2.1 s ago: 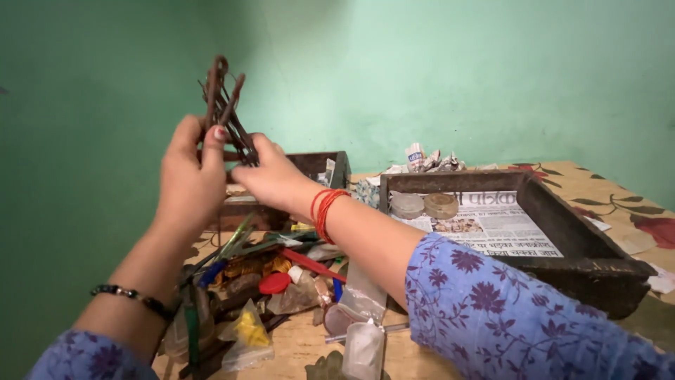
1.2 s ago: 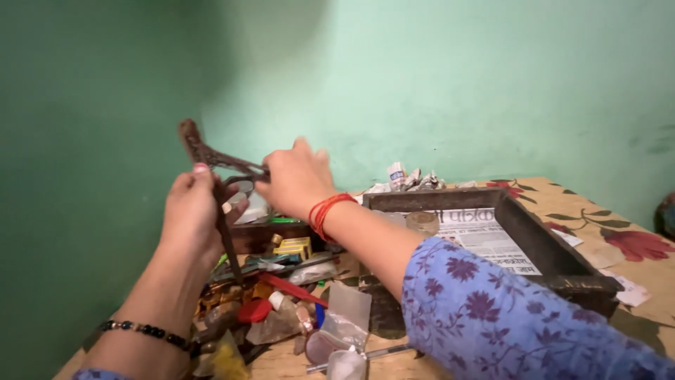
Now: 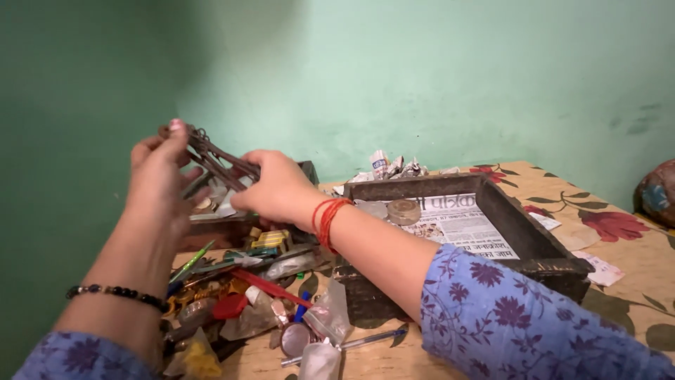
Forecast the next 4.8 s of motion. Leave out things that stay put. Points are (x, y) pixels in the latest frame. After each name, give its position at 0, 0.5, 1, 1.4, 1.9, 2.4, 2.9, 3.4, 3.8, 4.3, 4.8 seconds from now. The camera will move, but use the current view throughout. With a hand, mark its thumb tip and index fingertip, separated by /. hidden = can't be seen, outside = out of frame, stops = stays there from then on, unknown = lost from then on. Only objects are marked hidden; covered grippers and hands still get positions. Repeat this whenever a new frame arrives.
bunch of rusty metal rods on a wire ring: (216, 161) (216, 167) (250, 165) (276, 159) (333, 121) (361, 132) (383, 135) (358, 124) (346, 154) (363, 150) (352, 131)
left hand: (183, 125)/(173, 142) (181, 129)/(206, 141) (249, 132)/(254, 136) (248, 132)/(268, 137) (334, 101)/(346, 109) (361, 127)/(356, 138) (367, 92)/(360, 113) (331, 61)/(337, 80) (353, 70)/(355, 94) (358, 63)/(356, 90) (355, 72)/(342, 84)
right hand: (231, 205)/(237, 177) (239, 208)/(251, 144) (279, 195)/(288, 197) (313, 184)/(326, 143) (340, 124)/(342, 116) (375, 125)/(385, 123) (381, 117)/(386, 97) (383, 70)/(380, 70) (359, 101)/(355, 103) (357, 115)/(365, 86) (369, 91)/(369, 95)

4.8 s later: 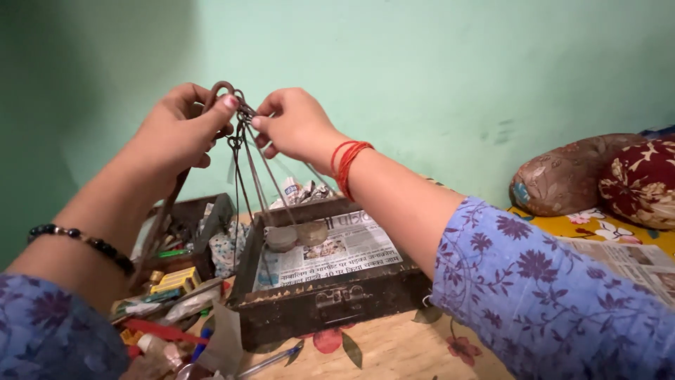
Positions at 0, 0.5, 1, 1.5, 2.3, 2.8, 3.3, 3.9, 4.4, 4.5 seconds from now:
bunch of rusty metal rods on a wire ring: (241, 158) (220, 168) (238, 178) (220, 175) (246, 181) (239, 113) (261, 104) (267, 142) (251, 151) (248, 157)
left hand: (234, 101)/(224, 113) (231, 92)/(220, 107) (235, 110)/(226, 125) (235, 119)/(217, 142) (224, 130)/(221, 135) (215, 124)/(217, 123) (235, 126)/(232, 135) (227, 103)/(229, 103) (235, 107)/(239, 122) (233, 112)/(240, 125)
right hand: (253, 119)/(255, 123) (232, 139)/(222, 118) (227, 135)/(219, 140) (216, 156)/(222, 158) (217, 166)/(216, 171) (232, 125)/(241, 132) (256, 86)/(259, 80) (232, 89)/(240, 67) (243, 101)/(222, 76) (243, 109)/(230, 89)

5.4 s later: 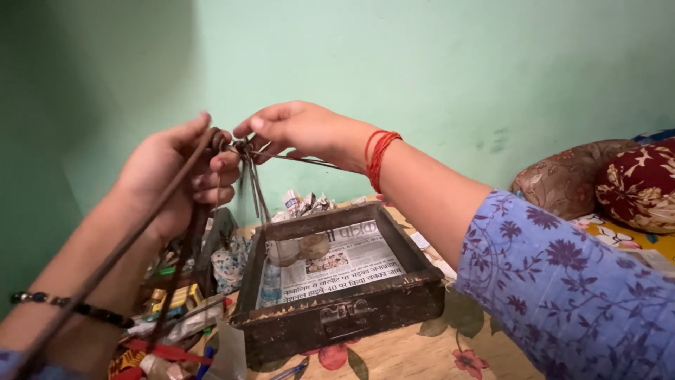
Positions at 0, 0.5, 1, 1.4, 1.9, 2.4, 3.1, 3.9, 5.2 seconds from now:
bunch of rusty metal rods on a wire ring: (221, 185) (238, 203) (236, 200) (224, 206) (231, 203) (251, 192) (240, 167) (317, 220) (342, 213)
left hand: (204, 113)/(225, 141) (238, 130)/(238, 150) (246, 142)/(247, 144) (224, 130)/(224, 144) (219, 105)/(220, 129) (233, 122)/(251, 144) (205, 96)/(203, 109) (280, 200)/(282, 205) (326, 200)/(300, 202)
right hand: (249, 124)/(236, 135) (275, 144)/(276, 142) (258, 138)/(262, 131) (251, 144)/(250, 139) (245, 143)/(249, 146) (250, 145)/(250, 152) (243, 203)/(238, 167) (340, 242)/(347, 238) (339, 230)/(346, 245)

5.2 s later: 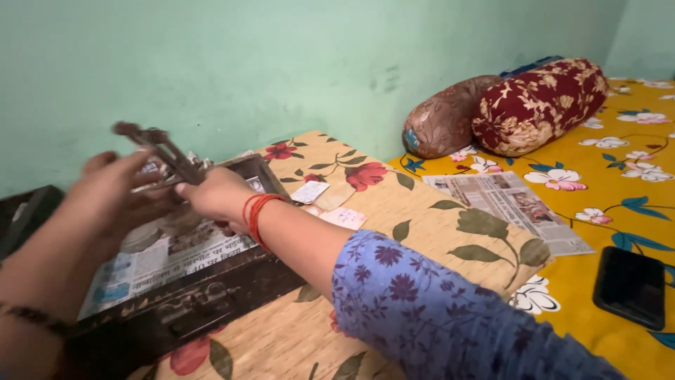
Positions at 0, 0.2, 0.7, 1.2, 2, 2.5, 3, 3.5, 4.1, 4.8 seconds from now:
bunch of rusty metal rods on a wire ring: (181, 166) (208, 164) (219, 186) (205, 213) (213, 239) (208, 254) hidden hidden hidden hidden
left hand: (147, 152)/(120, 157) (204, 165)/(206, 167) (218, 201)/(221, 192) (214, 205)/(225, 196) (205, 256)/(225, 235) (181, 286)/(214, 251) (114, 303)/(144, 289) (121, 303)/(144, 287) (131, 300)/(171, 279) (184, 286)/(197, 271)
right hand: (180, 187)/(196, 203) (208, 194)/(206, 209) (196, 239)/(215, 239) (237, 170)/(251, 184) (253, 155)/(246, 166) (249, 250)/(243, 244) (246, 254)/(245, 248) (245, 257)/(232, 252) (244, 250)/(229, 255) (223, 271)/(213, 264)

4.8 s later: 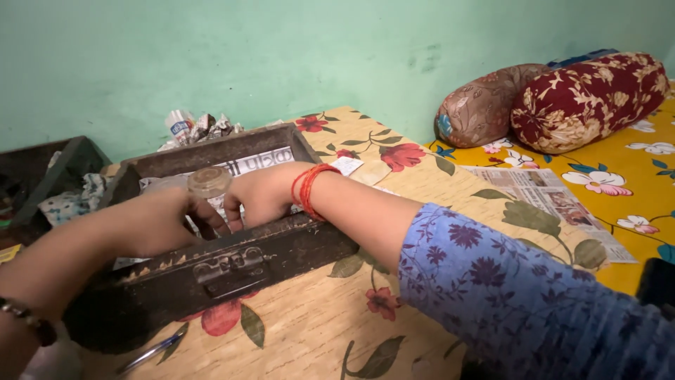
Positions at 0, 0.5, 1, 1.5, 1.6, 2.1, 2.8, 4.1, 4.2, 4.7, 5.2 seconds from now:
left hand: (213, 252)/(225, 238) (212, 260)/(219, 243) (212, 262)/(229, 241) (217, 257)/(232, 237) (218, 258)/(226, 242) (208, 270)/(224, 261) (212, 263)/(223, 255) (236, 260)/(240, 249) (233, 257)/(239, 247) (228, 257)/(225, 243) (120, 268)/(120, 254)
right hand: (252, 241)/(242, 233) (258, 247)/(242, 234) (268, 240)/(249, 234) (278, 238)/(269, 223) (278, 239)/(269, 224) (282, 237)/(276, 229) (301, 225)/(288, 220) (294, 234)/(279, 228) (292, 236)/(277, 228) (262, 243)/(258, 223) (126, 254)/(148, 240)

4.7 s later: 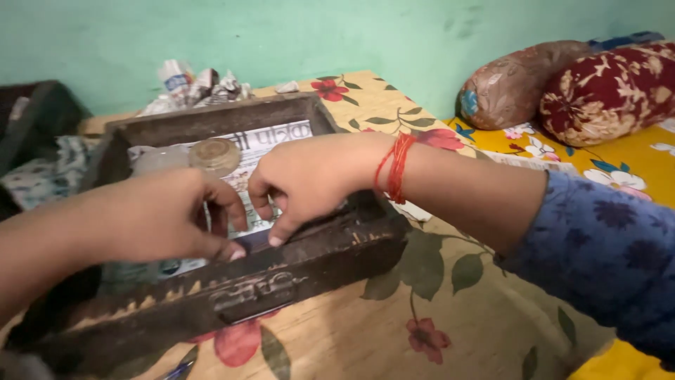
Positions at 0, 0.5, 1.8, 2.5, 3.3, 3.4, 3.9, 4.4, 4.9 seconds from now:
left hand: (234, 262)/(229, 239) (84, 287)/(84, 261) outside unknown
right hand: (280, 247)/(273, 217) (93, 266)/(126, 243) outside unknown

